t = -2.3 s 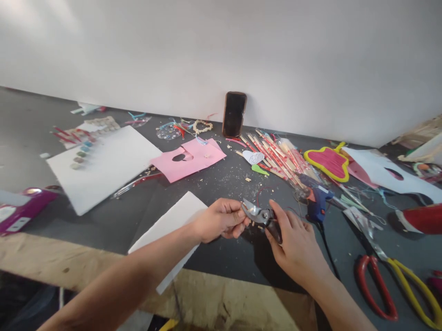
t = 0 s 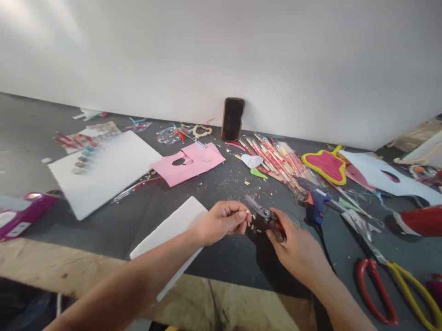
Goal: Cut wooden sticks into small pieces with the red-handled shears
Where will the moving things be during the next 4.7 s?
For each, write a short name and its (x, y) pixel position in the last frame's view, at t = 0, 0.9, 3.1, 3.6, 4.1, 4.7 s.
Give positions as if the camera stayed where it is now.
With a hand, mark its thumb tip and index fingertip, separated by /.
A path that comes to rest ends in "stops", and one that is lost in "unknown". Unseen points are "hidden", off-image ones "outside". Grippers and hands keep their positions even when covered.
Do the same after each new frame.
red-handled pruning shears: (267, 218) (293, 201) (282, 215) stops
short wooden stick: (247, 212) (233, 195) hidden hidden (229, 192) (237, 201)
black smartphone in a reddish case: (233, 120) (233, 120) (233, 120) (232, 132) (230, 136) (230, 136)
left hand: (248, 211)/(247, 222) (235, 196)/(239, 197) unknown
right hand: (270, 229)/(270, 211) (287, 213)/(296, 195) (243, 125)/(243, 122) (237, 118)/(236, 117) outside (330, 237)/(326, 220)

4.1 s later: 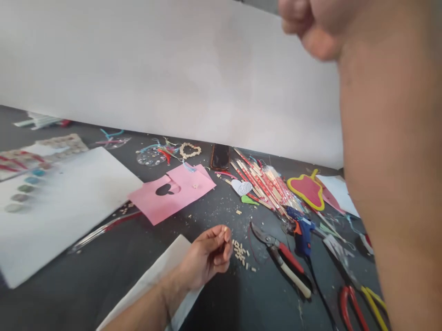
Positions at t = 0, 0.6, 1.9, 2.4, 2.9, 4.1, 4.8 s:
short wooden stick: (226, 235) (235, 248) outside hidden (247, 270) (232, 260) (232, 259)
blue hot glue gun: (302, 230) (302, 230) (302, 230) (302, 230) (302, 230) (396, 275) (342, 277)
left hand: (227, 231)/(225, 239) (237, 248)/(234, 253) outside unknown
right hand: outside/(264, 19) (317, 271)/(312, 250) unknown

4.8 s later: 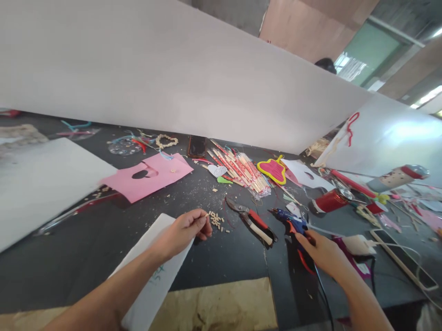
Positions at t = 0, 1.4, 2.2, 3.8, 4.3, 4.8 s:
short wooden stick: (207, 216) hidden hidden hidden (203, 209) (197, 207)
blue hot glue gun: (294, 223) hidden hidden hidden hidden (301, 234)
right hand: (299, 234)/(303, 238) (197, 129)/(197, 126) unknown

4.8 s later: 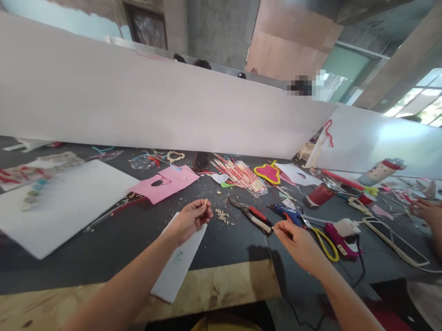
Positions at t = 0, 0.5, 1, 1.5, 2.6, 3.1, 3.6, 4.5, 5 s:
short wooden stick: (205, 202) (202, 197) (206, 201) (224, 214) (220, 244) (220, 244) (220, 244) (221, 250) (221, 225)
left hand: (209, 205)/(210, 205) (205, 200)/(207, 200) (209, 204)/(212, 204) (223, 219)/(228, 204) (220, 169)/(224, 154) (230, 184)/(243, 174) (224, 193)/(228, 178) (228, 240)/(214, 242) (219, 226)/(216, 231)
right hand: (276, 229)/(274, 233) (231, 214)/(230, 217) (241, 226)/(236, 229) (231, 214)/(226, 216) (259, 186)/(232, 174) (242, 176)/(242, 158) (272, 183)/(267, 188) (262, 229)/(259, 223) (265, 221)/(262, 217)

